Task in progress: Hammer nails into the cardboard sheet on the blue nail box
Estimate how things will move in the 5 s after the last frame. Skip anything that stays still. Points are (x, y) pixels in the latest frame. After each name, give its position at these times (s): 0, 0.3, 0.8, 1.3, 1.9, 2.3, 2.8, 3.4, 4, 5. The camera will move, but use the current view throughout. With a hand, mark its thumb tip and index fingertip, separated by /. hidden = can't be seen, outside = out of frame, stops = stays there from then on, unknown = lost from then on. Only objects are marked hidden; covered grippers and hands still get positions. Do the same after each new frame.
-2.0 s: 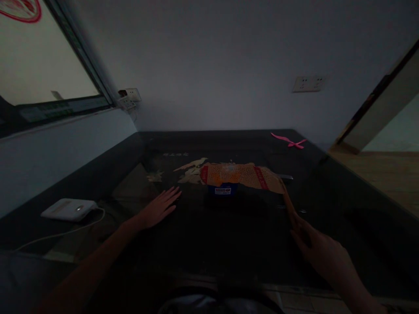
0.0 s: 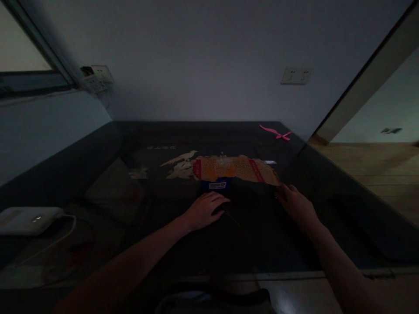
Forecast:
wooden-handled hammer: (278, 181) (278, 183) (279, 181) (278, 181) (279, 184) (279, 183) (279, 184) (279, 180) (281, 181) (255, 171)
left hand: (224, 211)/(232, 202) (220, 205)/(228, 197) (218, 206)/(225, 205) (220, 205)/(223, 205) (222, 206)/(222, 207) (224, 203)/(225, 204) (219, 210)/(225, 207) (201, 154)/(200, 154) (207, 157)/(206, 156) (207, 161)/(207, 160)
right hand: (277, 191)/(277, 185) (279, 192)/(277, 185) (278, 194)/(276, 185) (277, 194)/(277, 188) (280, 197)/(277, 187) (280, 196)/(278, 187) (279, 196)/(278, 187) (285, 194)/(280, 183) (285, 195)/(283, 181) (268, 196)/(258, 172)

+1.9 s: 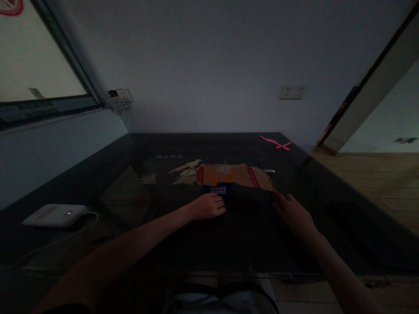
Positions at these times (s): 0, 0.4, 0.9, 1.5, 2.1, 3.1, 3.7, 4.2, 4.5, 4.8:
wooden-handled hammer: (276, 191) (276, 190) (276, 190) (275, 187) (277, 188) (247, 176) (233, 175) (237, 169) (235, 178) (232, 179)
left hand: (221, 209)/(222, 211) (223, 206)/(224, 207) (218, 211)/(223, 209) (204, 162)/(202, 162) (208, 165)/(208, 164) (209, 169)/(209, 168) stops
right hand: (276, 203)/(274, 194) (276, 202)/(275, 194) (275, 202)/(275, 193) (281, 200)/(276, 191) (281, 201)/(279, 188) (255, 196)/(251, 178) (239, 196)/(235, 176) (241, 192)/(238, 170) (242, 200)/(238, 178) (240, 202)/(232, 180)

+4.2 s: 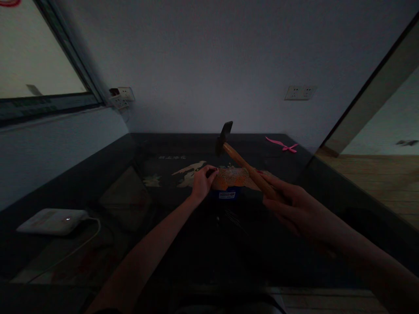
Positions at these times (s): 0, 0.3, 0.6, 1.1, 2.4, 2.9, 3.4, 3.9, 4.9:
wooden-handled hammer: (254, 175) (251, 184) (248, 186) (252, 184) (250, 185) (254, 183) (250, 184) (249, 189) (302, 214)
left hand: (217, 172)/(217, 172) (217, 172)/(217, 172) (218, 172)/(217, 172) (218, 173)/(218, 172) (218, 172)/(218, 172) (218, 172)/(217, 172) (218, 172)/(218, 171) (218, 172)/(217, 171) (244, 236)/(247, 232)
right hand: (262, 201)/(254, 176) (262, 210)/(253, 185) (260, 212)/(248, 187) (260, 209)/(251, 184) (260, 212)/(250, 188) (262, 209)/(255, 183) (256, 210)/(249, 184) (259, 214)/(249, 189) (302, 241)/(293, 220)

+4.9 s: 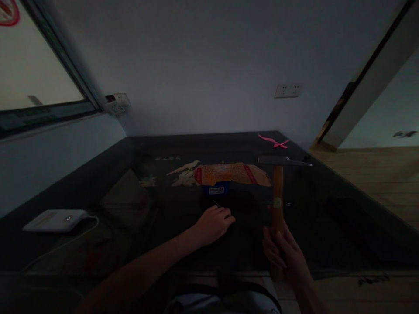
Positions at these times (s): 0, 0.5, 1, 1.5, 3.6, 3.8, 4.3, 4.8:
wooden-handled hammer: (278, 202) (272, 203) (279, 202) (274, 202) hidden (233, 174) (236, 173) (237, 172)
thin steel nail: hidden hidden hidden (219, 198) (209, 167) stops
left hand: (230, 226)/(233, 223) (232, 219)/(230, 221) (226, 207)/(229, 204) (216, 205)/(219, 196) (210, 168)/(210, 167) stops

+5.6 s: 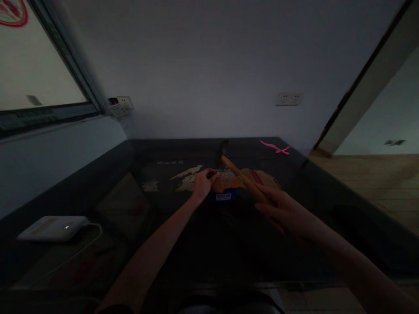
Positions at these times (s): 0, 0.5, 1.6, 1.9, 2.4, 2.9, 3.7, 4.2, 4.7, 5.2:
wooden-handled hammer: (249, 183) (247, 187) (245, 188) (245, 185) (246, 186) (250, 185) (249, 184) (264, 193) (299, 212) (292, 214)
left hand: (217, 175)/(217, 174) (218, 175)/(217, 174) (218, 175)/(217, 174) (217, 175)/(217, 174) (217, 176)/(217, 175) (218, 176)/(218, 175) (217, 176)/(218, 175) (218, 176)/(218, 175) (217, 191)/(219, 186) (227, 213)/(231, 213)
right hand: (254, 207)/(247, 187) (255, 208)/(247, 190) (253, 210)/(247, 192) (253, 210)/(246, 192) (254, 209)/(247, 192) (256, 208)/(248, 190) (254, 208)/(249, 189) (267, 222)/(261, 205) (294, 238)/(287, 217) (288, 239)/(283, 221)

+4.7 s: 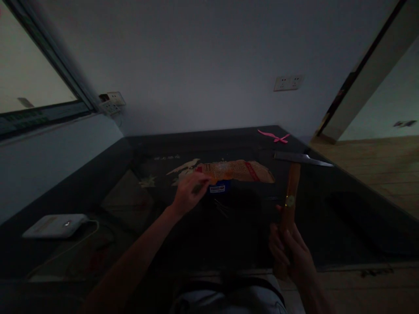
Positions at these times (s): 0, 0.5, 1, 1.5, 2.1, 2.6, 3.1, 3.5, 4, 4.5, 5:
wooden-handled hammer: (290, 201) (284, 203) (283, 203) (281, 203) (275, 201) (266, 189) (239, 174) (241, 173) stops
left hand: (207, 183)/(210, 179) (222, 204)/(226, 204) (220, 201)/(223, 201) (209, 160)/(209, 159) (213, 164)/(212, 163) (213, 166)/(213, 165) stops
right hand: (283, 226)/(279, 206) (278, 228)/(276, 210) (277, 227)/(275, 210) (275, 228)/(276, 211) (272, 226)/(270, 211) (264, 219)/(263, 203) (243, 194)/(237, 181) (244, 196)/(241, 182) (247, 198)/(241, 182) (248, 199)/(242, 190) (248, 201)/(242, 187)

